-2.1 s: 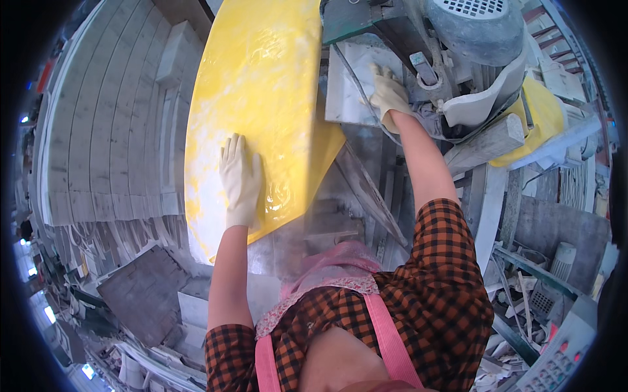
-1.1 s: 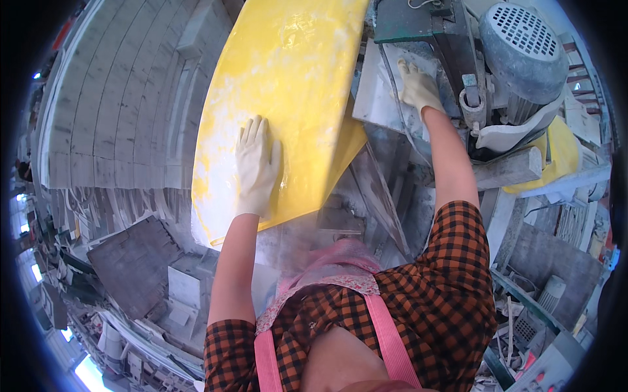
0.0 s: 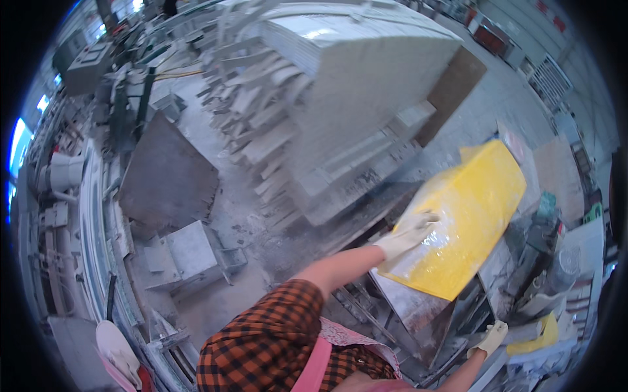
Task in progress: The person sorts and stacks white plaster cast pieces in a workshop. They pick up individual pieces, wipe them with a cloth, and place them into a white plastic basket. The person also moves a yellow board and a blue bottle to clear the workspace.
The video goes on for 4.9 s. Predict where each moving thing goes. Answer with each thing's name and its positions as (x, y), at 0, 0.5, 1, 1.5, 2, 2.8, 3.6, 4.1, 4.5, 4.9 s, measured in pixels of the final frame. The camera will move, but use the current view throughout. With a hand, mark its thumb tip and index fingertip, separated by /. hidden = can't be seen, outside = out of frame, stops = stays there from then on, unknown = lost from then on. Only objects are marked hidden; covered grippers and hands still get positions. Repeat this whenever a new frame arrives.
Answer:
short white foam strip: hidden (361, 11) (361, 11) (361, 11) (379, 16) (171, 191) (112, 213) (108, 218) (109, 203) (109, 203)
left hand: (435, 227)/(438, 219) (179, 280)/(183, 283) (181, 262)/(183, 261) (197, 231)/(197, 233) (188, 209)/(188, 213) (177, 191)/(181, 185) (128, 229)/(134, 224) (125, 244)/(124, 242) (118, 229)/(121, 232) (118, 241)/(120, 244)
right hand: (500, 318)/(495, 321) (455, 203)/(451, 206) (417, 138)/(419, 149) (375, 26)/(384, 23) (382, 26)/(388, 25) (200, 188)/(196, 187) (241, 149)/(246, 154) (240, 158)/(244, 161) (238, 157)/(241, 160) (237, 155)/(240, 158)

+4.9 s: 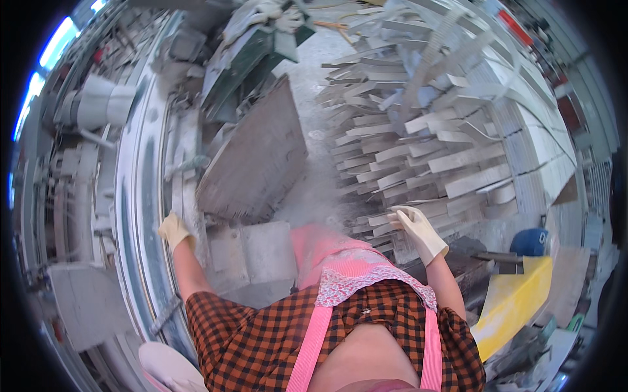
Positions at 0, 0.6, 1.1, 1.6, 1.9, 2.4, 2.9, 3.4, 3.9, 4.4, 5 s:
bundle of long foam strips: (440, 44) (440, 44) (440, 44) (467, 33) (473, 27) (481, 48) (491, 66) (475, 99) (460, 55) (507, 18) outside
left hand: (174, 218)/(175, 221) (295, 183)/(288, 193) (435, 31)/(420, 16) (452, 22)/(443, 10) (482, 18)/(464, 13) (493, 47)/(486, 46) (499, 59)/(507, 65) (473, 88)/(490, 98) (469, 70)/(466, 58) (498, 9)/outside outside
right hand: (399, 211)/(394, 208) (515, 181)/(508, 178) (552, 159)/(557, 146) (552, 165)/(555, 154) (551, 165)/(553, 154) (530, 110)/(508, 112) (510, 70)/(502, 72) (455, 100)/(469, 109) (458, 91)/(449, 81) (536, 37)/(506, 7) outside

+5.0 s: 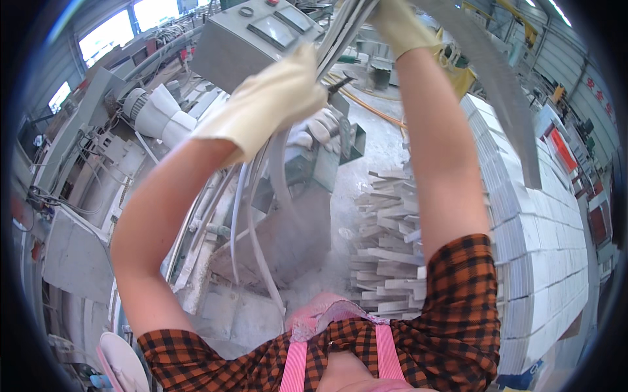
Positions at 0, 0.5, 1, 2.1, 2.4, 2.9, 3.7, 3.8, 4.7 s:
bundle of long foam strips: (341, 34) (337, 87) (313, 88) (302, 111) (295, 122) (257, 197) stops
left hand: (308, 84)/(300, 53) (280, 152)/(287, 120) (268, 167)/(267, 127) (295, 145)/(278, 110) (276, 164)/(268, 129) (252, 207)/(249, 173) (320, 319)/(316, 319) (301, 319)/(299, 322) (161, 340)/(167, 338)
right hand: outside (374, 41)/(374, 46) (343, 37)/(341, 34) (334, 71)/(338, 58) (335, 68)/(344, 52) (452, 188)/(452, 171) (406, 313)/(397, 315) (404, 316)/(396, 321) (179, 323)/(184, 314)

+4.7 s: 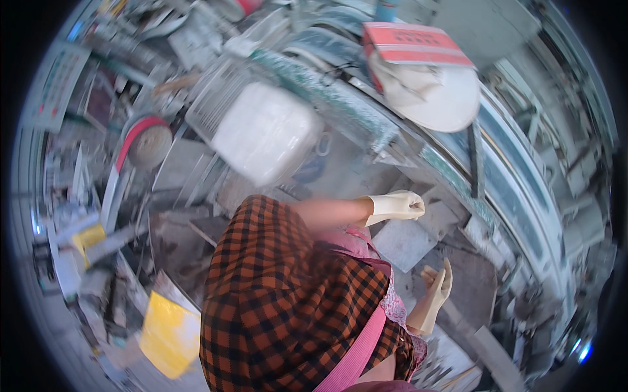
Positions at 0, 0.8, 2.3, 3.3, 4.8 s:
white plastic basket: (218, 98) (218, 98) (247, 112) (189, 83) (173, 196)
left hand: (420, 211)/(418, 211) (265, 221)/(271, 220) (222, 150)/(224, 154) (159, 100)/(156, 95) (163, 263)/(153, 259)
right hand: (445, 267)/(445, 259) (440, 241)/(429, 260) (297, 230)/(300, 241) (292, 216)/(296, 221) (140, 192)/(142, 193)

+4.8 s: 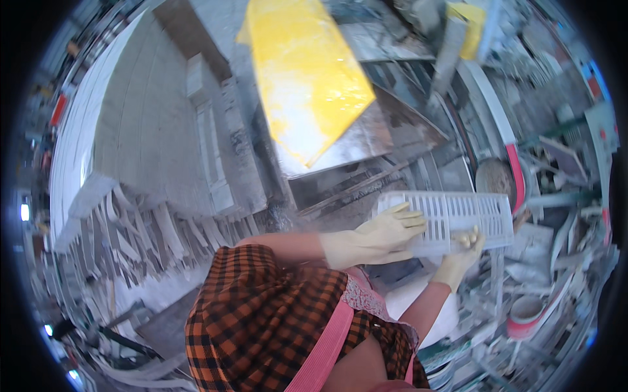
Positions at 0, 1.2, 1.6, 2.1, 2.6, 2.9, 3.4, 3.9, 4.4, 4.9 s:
white plastic basket: (446, 223) (442, 184) (385, 147) (40, 105) (46, 161) (78, 154) (68, 153) stops
left hand: (410, 244)/(423, 229) (236, 290)/(238, 288) (223, 279)/(227, 279) (210, 293)/(217, 293) (234, 335)/(240, 331) (257, 352)/(260, 348) outside outside outside outside
right hand: (480, 230)/(477, 233) (494, 166)/(489, 153) (430, 151)/(431, 90) (35, 129)/(38, 112) (40, 164)/(41, 153) (64, 166)/(67, 159) (57, 268)/(56, 258) (191, 380)/(191, 375) outside outside

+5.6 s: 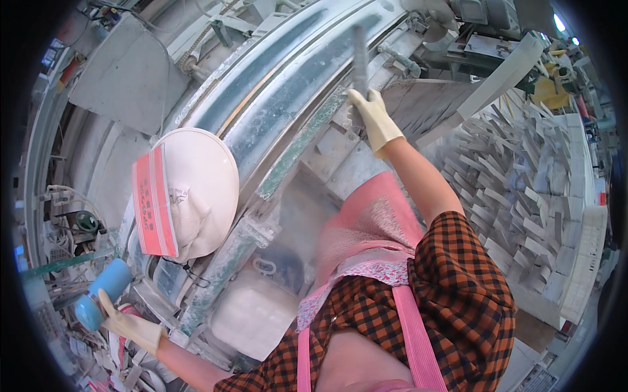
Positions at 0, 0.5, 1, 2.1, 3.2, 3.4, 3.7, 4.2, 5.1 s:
blue bottle: (103, 293) (237, 312) (268, 303) (304, 268) (299, 265) (313, 280) (337, 326) (417, 386) (542, 292)
dark grey flat bar: (360, 67) (356, 80) (360, 79) hidden hidden hidden hidden hidden hidden
left hand: (104, 295)/(99, 293) (234, 313)/(207, 317) (278, 302)/(255, 306) (314, 274)/(279, 276) (315, 276)/(284, 285) (327, 278)/(297, 292) (348, 314)/(323, 334) outside (549, 351)/(554, 347)
right hand: (347, 89)/(351, 93) (353, 74)/(353, 88) (356, 70)/(353, 82) (265, 140)/(268, 146) (283, 201)/(300, 201) (317, 197)/(329, 197) (328, 196)/(334, 196) (308, 229)/(317, 222) (318, 321)/(315, 316)

